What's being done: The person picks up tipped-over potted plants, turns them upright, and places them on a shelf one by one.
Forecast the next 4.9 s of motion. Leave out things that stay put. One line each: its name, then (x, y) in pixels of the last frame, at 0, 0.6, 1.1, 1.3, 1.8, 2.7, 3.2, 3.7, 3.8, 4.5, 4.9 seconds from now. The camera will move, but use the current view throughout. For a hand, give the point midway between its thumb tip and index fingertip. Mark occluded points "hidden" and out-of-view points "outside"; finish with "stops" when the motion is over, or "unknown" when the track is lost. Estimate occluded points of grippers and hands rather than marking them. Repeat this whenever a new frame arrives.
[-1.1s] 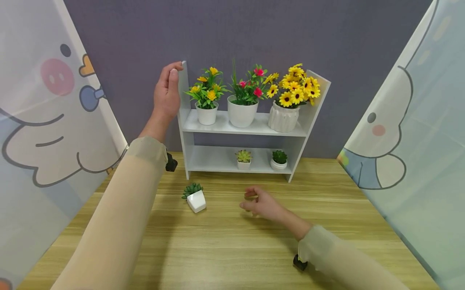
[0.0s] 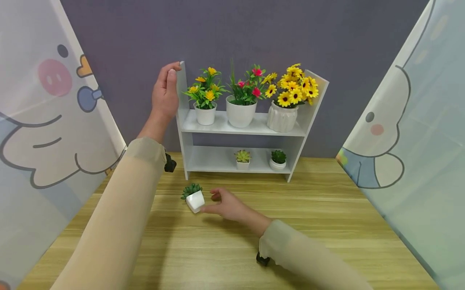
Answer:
dark green succulent in white angular pot: (194, 198) (194, 197) (194, 197) (195, 198) (196, 199) (201, 201) (205, 202) (205, 202) (205, 202) (205, 188) (205, 170)
right hand: (203, 203) (193, 204) (193, 202) (193, 203) (196, 207) (204, 210) (207, 212) (207, 212) (207, 212) (206, 191) (208, 173)

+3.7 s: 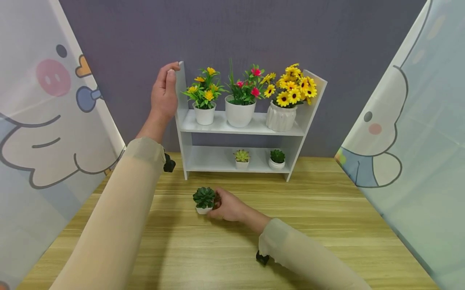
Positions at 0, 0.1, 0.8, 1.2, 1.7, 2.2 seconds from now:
dark green succulent in white angular pot: (204, 201) (204, 201) (204, 187) (204, 170) (207, 162) (209, 158)
right hand: (206, 211) (206, 211) (206, 191) (207, 172) (210, 165) (211, 162)

